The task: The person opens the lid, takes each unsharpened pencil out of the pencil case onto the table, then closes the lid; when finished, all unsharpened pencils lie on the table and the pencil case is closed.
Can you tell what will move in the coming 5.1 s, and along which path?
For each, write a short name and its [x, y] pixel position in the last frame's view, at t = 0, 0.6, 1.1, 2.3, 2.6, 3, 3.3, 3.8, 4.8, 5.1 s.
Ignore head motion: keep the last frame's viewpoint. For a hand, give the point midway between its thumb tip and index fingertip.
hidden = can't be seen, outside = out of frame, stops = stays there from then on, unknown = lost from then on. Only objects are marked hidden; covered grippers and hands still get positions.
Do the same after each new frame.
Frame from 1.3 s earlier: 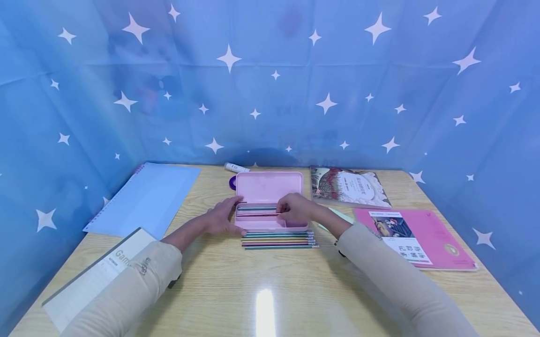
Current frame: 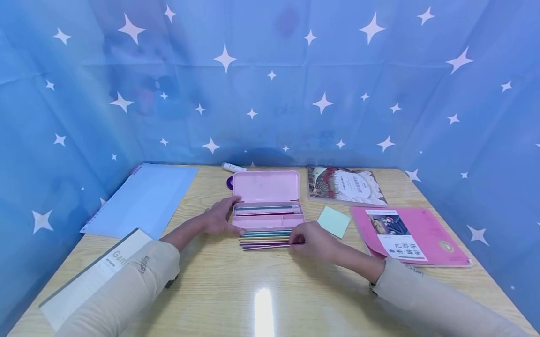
red striped pencil: [267, 212] [267, 212] [267, 212] [267, 214] [271, 214] [287, 249] [287, 254] stops
right hand: [297, 248] [296, 248] [301, 248] [282, 218] [288, 218] [307, 252] [304, 256] [299, 252] [299, 219] [285, 213]

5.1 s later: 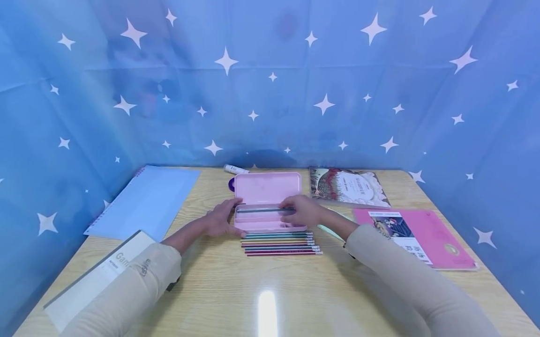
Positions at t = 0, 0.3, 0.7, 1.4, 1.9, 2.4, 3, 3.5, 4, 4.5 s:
teal striped pencil: [268, 211] [268, 215] [269, 216] [276, 223] [288, 255] [286, 254] [285, 265] [287, 256] [285, 256] [280, 257]
right hand: [286, 215] [285, 218] [283, 219] [294, 226] [308, 258] [306, 258] [308, 264] [310, 255] [331, 256] [327, 255]

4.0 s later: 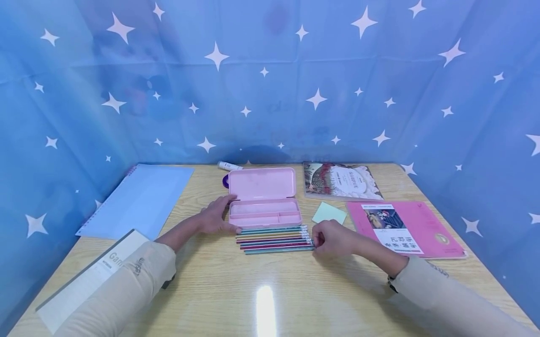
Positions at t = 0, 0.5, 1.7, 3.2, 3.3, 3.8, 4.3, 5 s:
red striped pencil: hidden hidden [264, 213] [279, 241] [284, 248] [280, 254] stops
right hand: [325, 250] [321, 249] [281, 216] [308, 242] [310, 247] [305, 252] [308, 252] [324, 251]

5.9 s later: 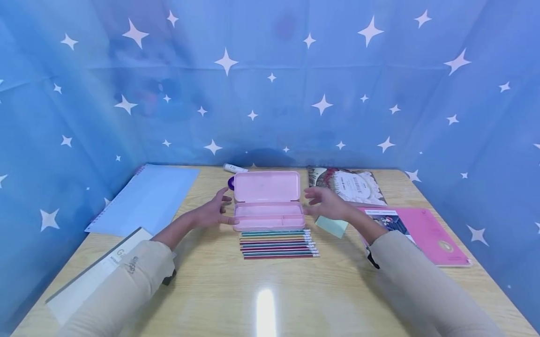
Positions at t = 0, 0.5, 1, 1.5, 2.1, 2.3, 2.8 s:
pink pencil case: [268, 202] [268, 202] [270, 207] [269, 216] stops
left hand: [239, 203] [244, 205] [246, 209] [248, 214] stops
right hand: [310, 201] [304, 203] [307, 206] [304, 214] stops

